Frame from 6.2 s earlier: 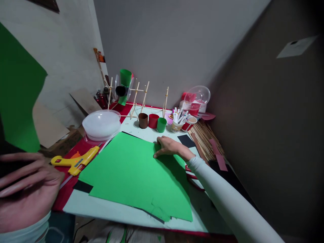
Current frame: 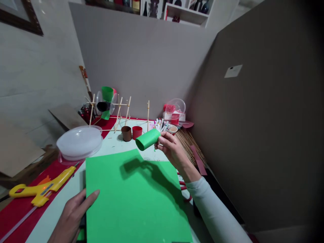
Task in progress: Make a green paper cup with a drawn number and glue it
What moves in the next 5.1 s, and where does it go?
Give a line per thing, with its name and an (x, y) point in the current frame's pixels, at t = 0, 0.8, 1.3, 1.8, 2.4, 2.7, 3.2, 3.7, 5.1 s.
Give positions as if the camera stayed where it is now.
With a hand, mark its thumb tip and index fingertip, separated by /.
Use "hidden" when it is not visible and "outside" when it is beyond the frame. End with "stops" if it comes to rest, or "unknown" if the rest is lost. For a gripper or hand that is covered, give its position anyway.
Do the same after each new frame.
green paper cup: (147, 140) (126, 161) (127, 167) (123, 162) (129, 153) (123, 158) (126, 161) (138, 138) (146, 137)
right hand: (158, 138)/(159, 140) (130, 156)/(138, 152) (141, 145)/(142, 143) (134, 156)/(135, 145) (137, 150)/(139, 147) (135, 156)/(135, 154) (133, 164)/(132, 162) (139, 140)/(140, 135) (167, 184)/(159, 174)

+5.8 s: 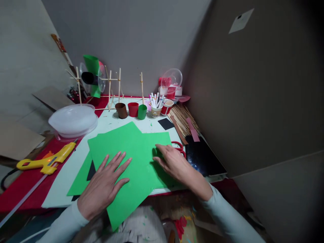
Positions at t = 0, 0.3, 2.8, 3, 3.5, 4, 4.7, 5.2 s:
black paper strip: hidden hidden (156, 106) (143, 115) (137, 127) (138, 129) (134, 133) (132, 132)
trimmed green paper sheet: (124, 169) (127, 168) (114, 153) (126, 164) (131, 163) (134, 165) (132, 166) (132, 166)
left hand: (128, 179)/(132, 160) (124, 174)/(128, 158) (98, 155)/(96, 155) (109, 158)/(111, 157) (109, 170)/(115, 165) (105, 174)/(111, 166) (112, 130)/(112, 129) (115, 135)/(110, 133)
right hand: (155, 159)/(154, 153) (144, 148)/(148, 144) (169, 115)/(167, 114) (164, 116)/(162, 115) (157, 122)/(160, 124) (155, 124)/(158, 124) (152, 127)/(154, 125) (151, 125)/(153, 129)

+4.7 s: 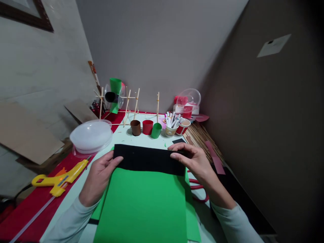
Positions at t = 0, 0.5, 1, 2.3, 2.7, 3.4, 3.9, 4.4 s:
black paper strip: (149, 160) (147, 156) (152, 142) (129, 149) (133, 157) (136, 162) (134, 156) (124, 178)
trimmed green paper sheet: (143, 202) (143, 202) (143, 202) (138, 195) stops
red-handled scissors: (197, 188) (197, 188) (197, 188) (197, 188) (197, 188) (188, 184) (197, 176) (202, 192)
left hand: (127, 155)/(126, 151) (129, 158)/(123, 153) (127, 155)/(121, 144) (125, 140)/(126, 134) (131, 148)/(133, 142) (134, 152)/(135, 147) (131, 147)/(135, 142) (123, 165)/(125, 157)
right hand: (171, 154)/(172, 152) (168, 150)/(170, 155) (176, 144)/(176, 153) (134, 193)/(133, 170) (155, 168)/(153, 156) (195, 187)/(187, 187) (209, 179)/(198, 177) (211, 198)/(209, 193)

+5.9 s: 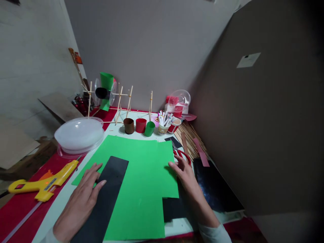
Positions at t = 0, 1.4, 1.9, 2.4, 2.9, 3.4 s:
black paper strip: (104, 199) hidden hidden (122, 151) (113, 157) (98, 192)
trimmed green paper sheet: (137, 186) (159, 202) (134, 205) (158, 152) (157, 146) (141, 190)
stack of green and black paper sheets: (165, 179) (147, 174) (148, 171) (172, 144) (147, 163) (129, 195)
right hand: (169, 161)/(169, 155) (195, 171)/(184, 162) (190, 170)/(179, 165) (181, 157)/(177, 150) (184, 155)/(179, 151) (163, 180)/(163, 164)

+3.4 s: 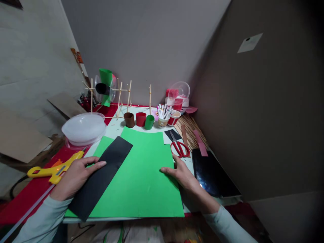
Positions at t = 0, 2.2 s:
black paper strip: (101, 178) (77, 159)
trimmed green paper sheet: (139, 175) (233, 176)
stack of green and black paper sheets: (129, 181) (127, 173)
left hand: (108, 162)/(104, 166) (75, 160)/(81, 153)
right hand: (160, 168)/(161, 154) (227, 120)/(225, 125)

